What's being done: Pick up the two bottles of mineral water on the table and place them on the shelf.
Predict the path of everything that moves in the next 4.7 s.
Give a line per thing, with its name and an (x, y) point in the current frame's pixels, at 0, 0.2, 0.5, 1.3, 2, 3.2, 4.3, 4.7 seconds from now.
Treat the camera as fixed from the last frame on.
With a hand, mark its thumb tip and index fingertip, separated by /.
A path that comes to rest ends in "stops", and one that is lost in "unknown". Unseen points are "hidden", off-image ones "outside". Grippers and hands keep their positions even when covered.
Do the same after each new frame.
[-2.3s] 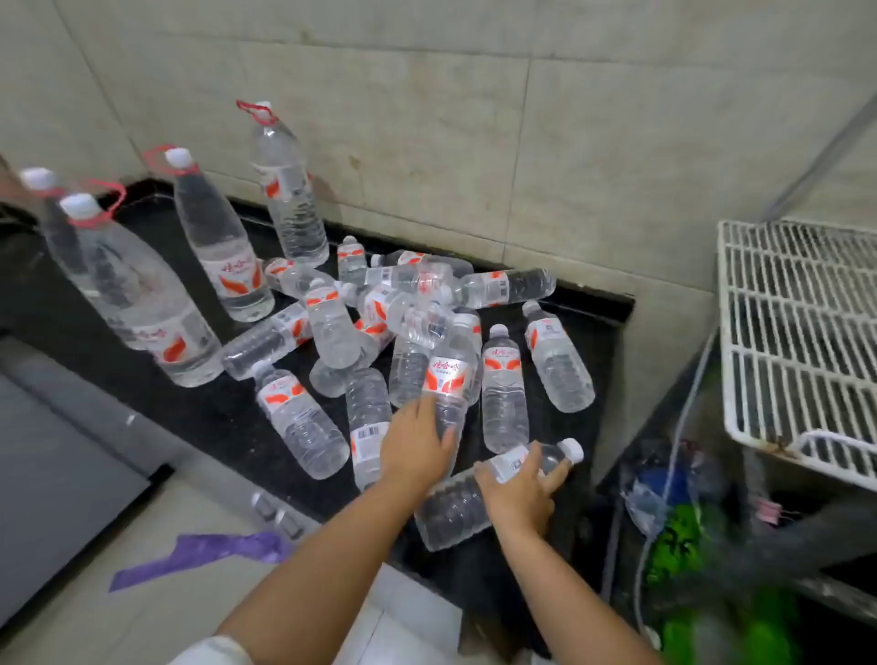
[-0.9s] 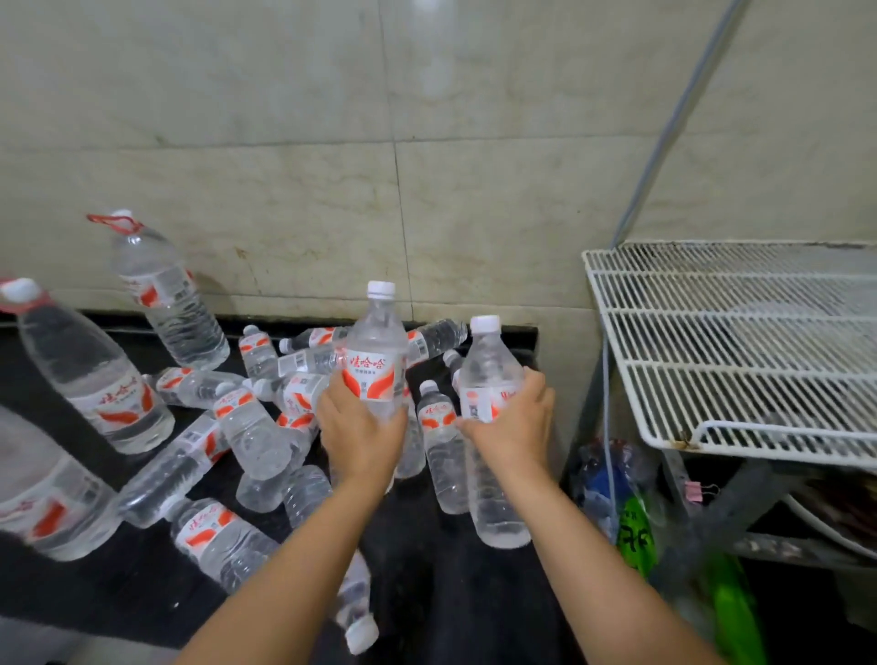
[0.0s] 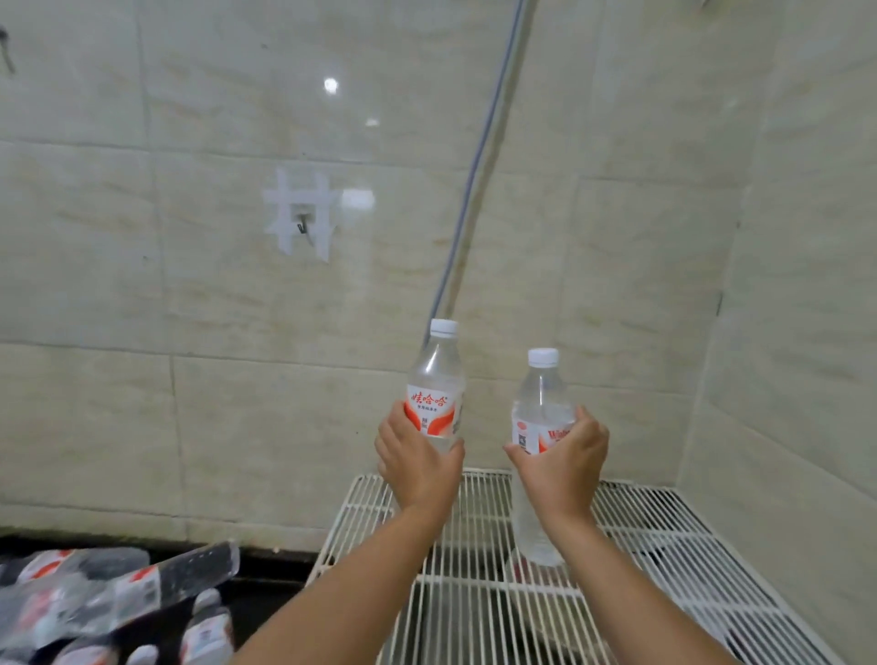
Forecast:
small water bottle with red and white label: (434, 415) (460, 425) (463, 442) (462, 449) (462, 447) (469, 414) (458, 425) (458, 425)
small water bottle with red and white label: (543, 452) (564, 454) (565, 455) (579, 463) (561, 453) (512, 415) (507, 406) (507, 406)
left hand: (459, 434)/(397, 399) (485, 441)/(427, 409) (492, 460)/(432, 430) (497, 463)/(442, 414) (494, 476)/(437, 427) (482, 455)/(452, 396) (439, 474)/(423, 437) outside
right hand: (505, 444)/(572, 406) (529, 448)/(591, 412) (533, 457)/(592, 415) (544, 451)/(606, 410) (526, 464)/(582, 441) (498, 461)/(528, 423) (474, 477)/(483, 445) (113, 592)/(133, 550)

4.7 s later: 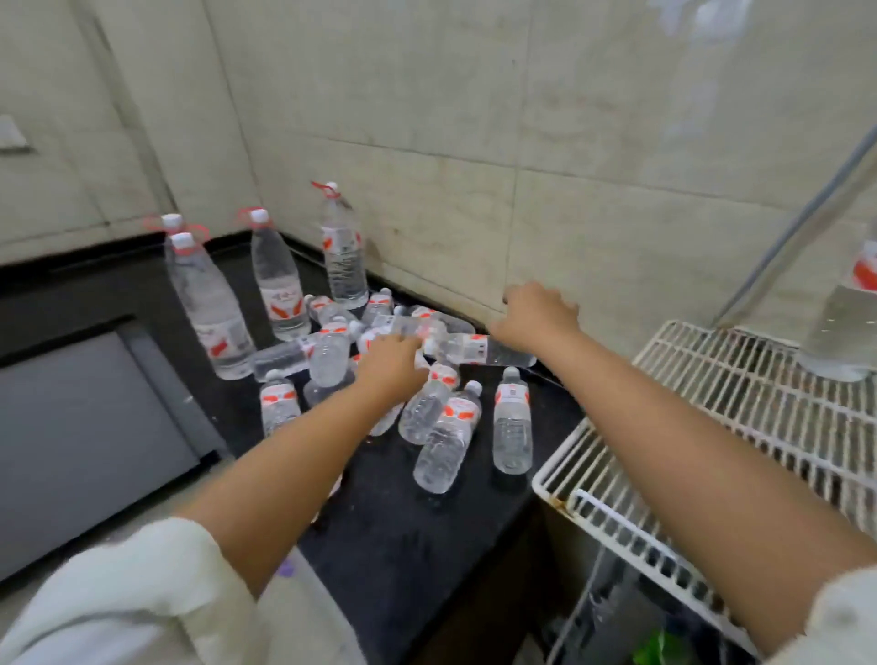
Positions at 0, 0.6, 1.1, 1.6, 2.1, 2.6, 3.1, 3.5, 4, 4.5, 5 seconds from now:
small water bottle with red and white label: hidden (332, 437) (326, 481) (366, 522) (365, 521) (343, 512) (421, 306) (759, 228) outside outside outside
small water bottle with red and white label: (449, 437) (445, 432) (446, 488) (451, 514) (447, 516) (449, 526) (493, 303) outside outside outside outside
left hand: (425, 366)/(416, 348) (346, 448)/(321, 428) (321, 498)/(317, 454) (353, 505)/(392, 505) (385, 513)/(350, 461) (359, 517)/(351, 471) (439, 323)/(405, 277) (782, 259)/(723, 192) outside outside outside
right hand: (498, 323)/(506, 304) (411, 430)/(451, 410) (421, 506)/(449, 463) (425, 538)/(452, 486) (414, 512)/(461, 486) (419, 522)/(462, 495) (456, 311)/(523, 284) (869, 268)/outside outside outside outside

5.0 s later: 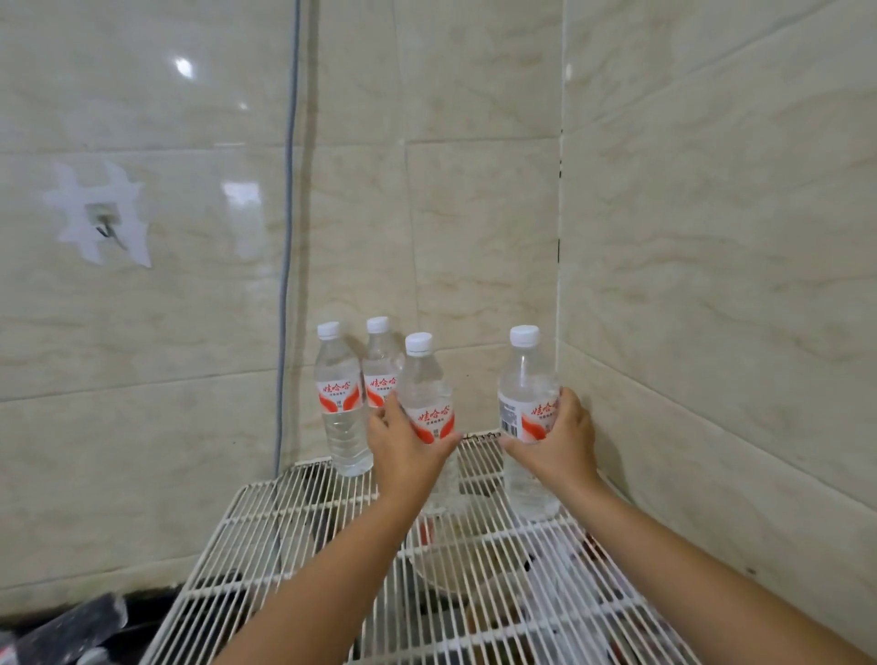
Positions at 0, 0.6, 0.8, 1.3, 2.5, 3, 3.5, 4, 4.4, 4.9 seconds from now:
small water bottle with red and white label: (429, 422) (434, 406) (449, 385) (452, 384) (428, 386) stops
small water bottle with red and white label: (529, 422) (530, 418) (533, 411) (510, 391) (466, 380) stops
left hand: (462, 428)/(400, 384) (458, 387)/(405, 353) (470, 371)/(429, 340) (473, 366)/(431, 333) (426, 394)/(405, 334) (424, 395)/(407, 341) (416, 400)/(409, 344) (258, 474)/(249, 437) outside outside
right hand: (498, 437)/(554, 384) (508, 416)/(550, 373) (509, 405)/(551, 364) (489, 387)/(521, 354) (460, 413)/(476, 376) (450, 416)/(476, 376) (451, 420)/(480, 382) (364, 455)/(366, 416) outside outside

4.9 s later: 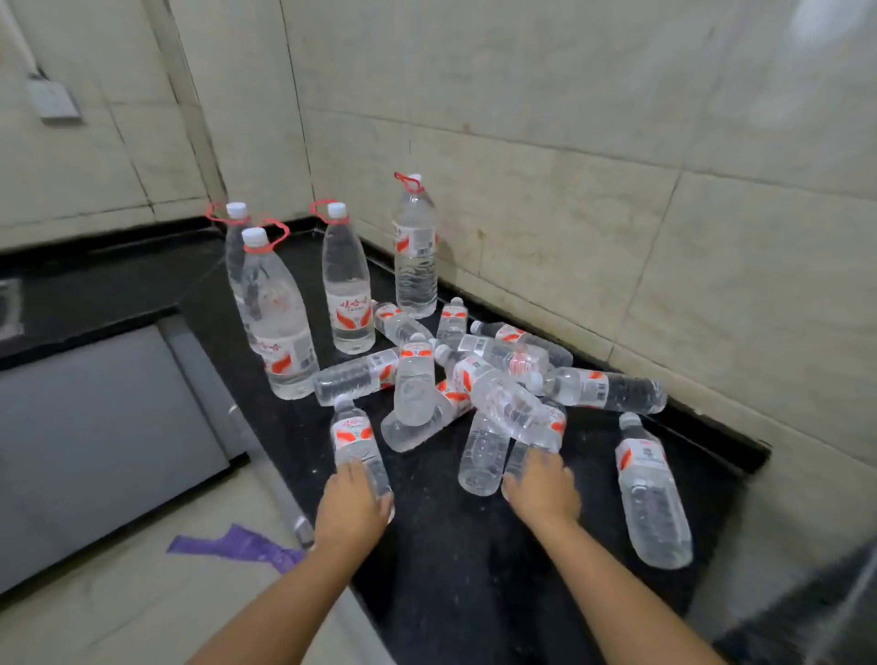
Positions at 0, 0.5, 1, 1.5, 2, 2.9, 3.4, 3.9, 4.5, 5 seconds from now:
small water bottle with red and white label: (358, 452) (359, 465) (392, 564) (405, 544) (619, 403) outside outside outside outside outside
small water bottle with red and white label: (533, 450) (536, 469) (547, 593) (548, 597) (754, 387) outside outside outside outside outside
left hand: (389, 488)/(360, 469) (386, 500)/(344, 461) (399, 633)/(376, 549) (418, 569)/(389, 508) (633, 404)/(575, 346) outside outside outside outside outside
right hand: (507, 471)/(529, 456) (515, 498)/(543, 467) (523, 621)/(578, 589) (517, 585)/(569, 550) (711, 370)/(828, 348) outside outside outside outside outside

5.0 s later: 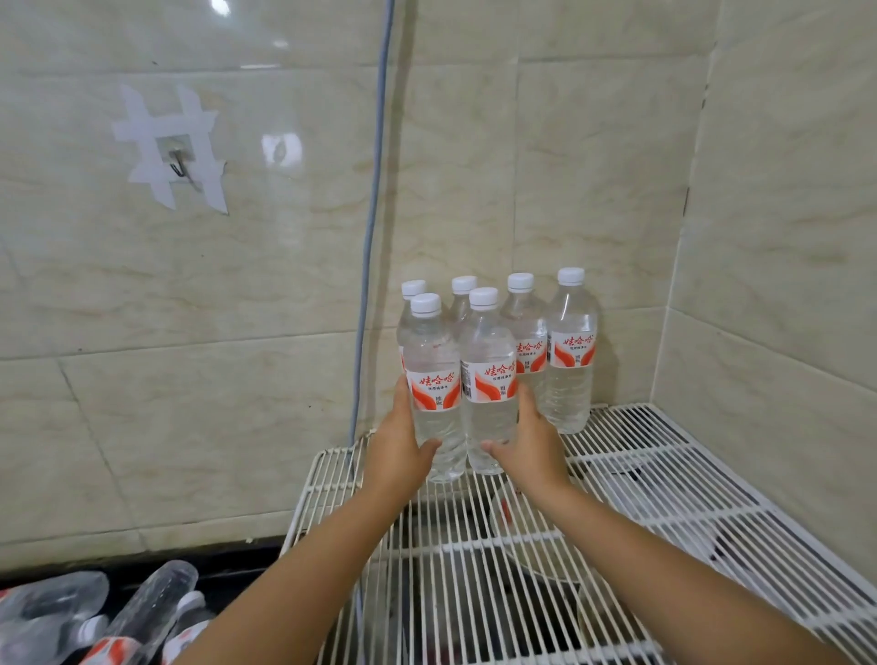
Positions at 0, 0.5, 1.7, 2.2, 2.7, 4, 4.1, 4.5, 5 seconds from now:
small water bottle with red and white label: (489, 381) (490, 382) hidden hidden hidden hidden (499, 366) stops
small water bottle with red and white label: outside outside outside outside outside outside outside (305, 466) (486, 440)
small water bottle with red and white label: outside outside outside outside outside outside outside (484, 403) (624, 447)
left hand: (444, 435)/(410, 363) (451, 431)/(409, 366) outside outside outside outside outside (353, 460)/(287, 457) (532, 444)/(441, 413)
right hand: (478, 441)/(513, 377) (482, 439)/(517, 379) outside/(155, 657) outside/(180, 658) outside outside outside (428, 425)/(502, 345) (587, 471)/(631, 403)

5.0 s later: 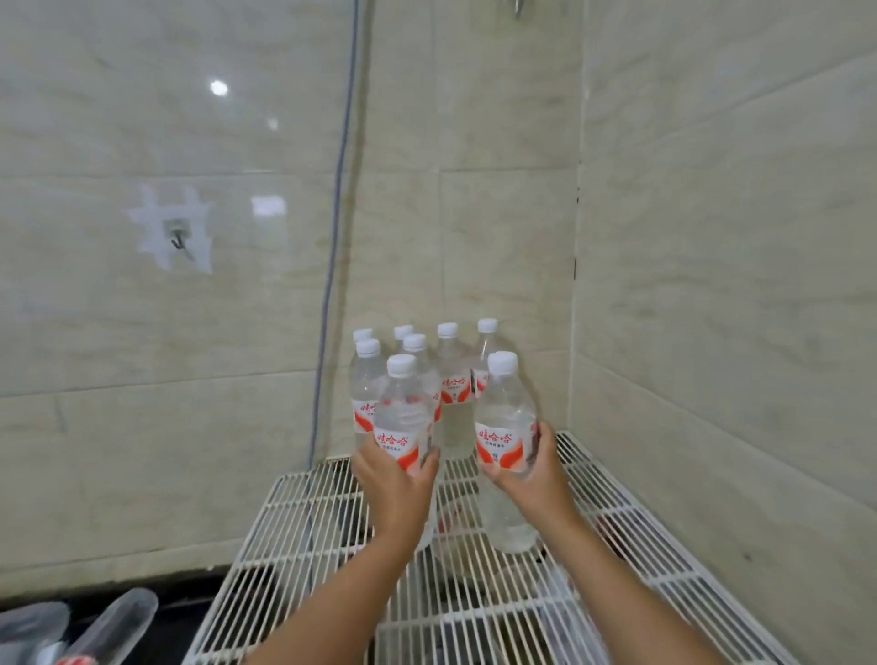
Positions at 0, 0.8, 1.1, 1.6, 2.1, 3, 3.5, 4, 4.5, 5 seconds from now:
small water bottle with red and white label: (404, 450) (407, 450) (470, 413) (476, 403) (464, 401) (460, 403) (451, 405) hidden hidden hidden
small water bottle with red and white label: (506, 451) (522, 443) (557, 423) (548, 411) (532, 404) (501, 396) (489, 403) hidden hidden hidden
small water bottle with red and white label: (107, 633) (107, 633) (107, 633) (107, 633) (107, 633) (107, 633) (107, 633) (107, 633) outside outside
left hand: (438, 452)/(372, 430) (435, 419)/(386, 374) (496, 388)/(455, 356) (501, 390)/(466, 345) (485, 427)/(484, 366) (445, 432)/(448, 380) (326, 463)/(318, 420) outside outside outside
right hand: (476, 470)/(516, 420) (492, 424)/(545, 382) (530, 417)/(578, 376) (521, 415)/(558, 363) (516, 416)/(543, 386) (492, 434)/(520, 399) (396, 455)/(410, 410) outside outside outside

